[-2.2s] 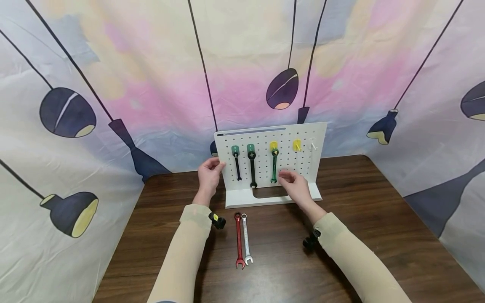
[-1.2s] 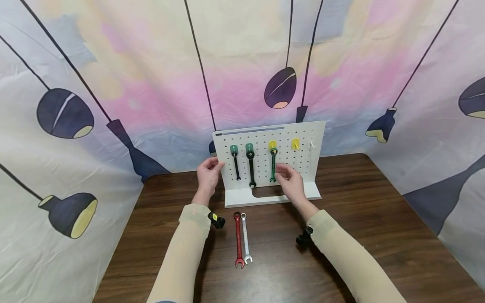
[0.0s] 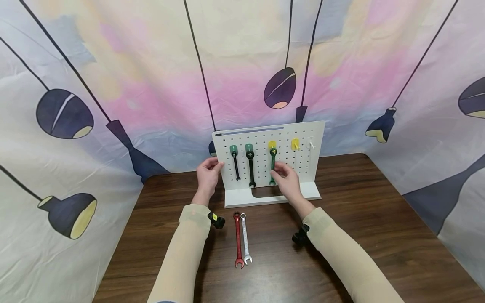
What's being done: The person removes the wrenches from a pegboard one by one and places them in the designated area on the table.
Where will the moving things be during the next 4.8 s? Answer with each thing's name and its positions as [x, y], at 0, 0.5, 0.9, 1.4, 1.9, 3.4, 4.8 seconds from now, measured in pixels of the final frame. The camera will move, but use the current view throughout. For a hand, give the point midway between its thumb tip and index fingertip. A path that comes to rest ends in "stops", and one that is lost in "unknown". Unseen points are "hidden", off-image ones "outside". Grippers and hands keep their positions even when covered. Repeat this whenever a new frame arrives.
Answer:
green wrench: [273, 167] [274, 169] [275, 170] [277, 175] [277, 176] [277, 177] [277, 198]
right hand: [266, 168] [266, 169] [267, 173] [269, 176] [270, 177] [270, 175] [269, 196]

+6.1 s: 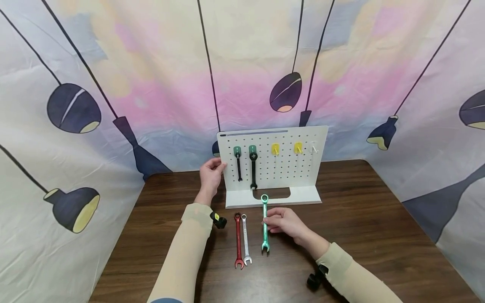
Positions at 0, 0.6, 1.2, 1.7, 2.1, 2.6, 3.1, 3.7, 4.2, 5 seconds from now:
green wrench: [265, 224] [259, 231] [256, 235] stops
right hand: [258, 221] [251, 228] [248, 232] [247, 232] [247, 232] [247, 233] stops

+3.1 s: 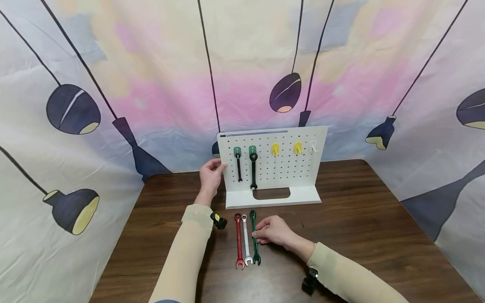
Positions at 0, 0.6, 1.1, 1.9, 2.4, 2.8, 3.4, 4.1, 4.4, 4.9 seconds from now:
right hand: [247, 235] [248, 235] [248, 236] [248, 236] [254, 222] [259, 204] [258, 192] [252, 175] [250, 171] [248, 170]

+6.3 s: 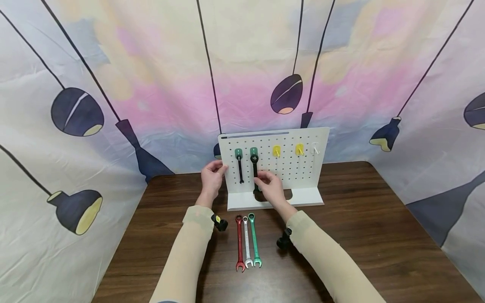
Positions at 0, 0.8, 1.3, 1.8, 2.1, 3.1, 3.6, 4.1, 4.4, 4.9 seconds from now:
large black wrench: [255, 175] [256, 179] [256, 180] [256, 180] [256, 181] [256, 181] [256, 181] [256, 181] [258, 182] [261, 188]
right hand: [249, 177] [250, 182] [250, 183] [249, 184] [249, 184] [250, 184] [250, 183] [250, 184] [252, 185] [254, 191]

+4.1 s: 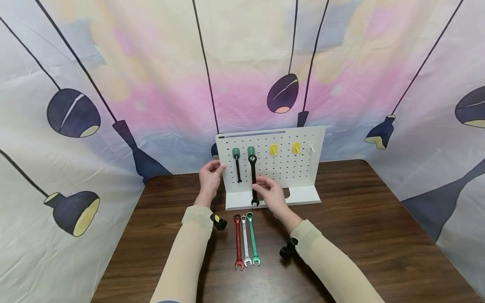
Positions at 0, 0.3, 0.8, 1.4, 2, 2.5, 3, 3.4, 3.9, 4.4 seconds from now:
large black wrench: [254, 180] [256, 182] [259, 187] [262, 196] [266, 209] [266, 222] [265, 232] [264, 238] stops
right hand: [248, 183] [249, 184] [252, 190] [255, 199] [258, 209] [259, 221] [258, 231] [256, 236] stops

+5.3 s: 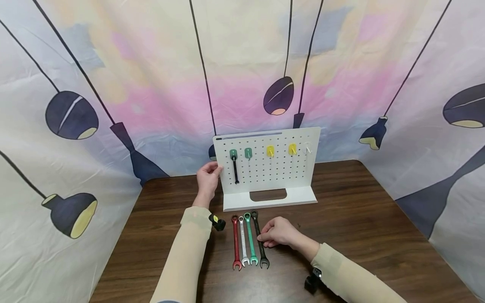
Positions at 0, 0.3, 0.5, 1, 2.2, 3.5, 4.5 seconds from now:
right hand: [254, 239] [254, 239] [254, 237] [259, 232] [250, 197] [235, 175] [228, 176]

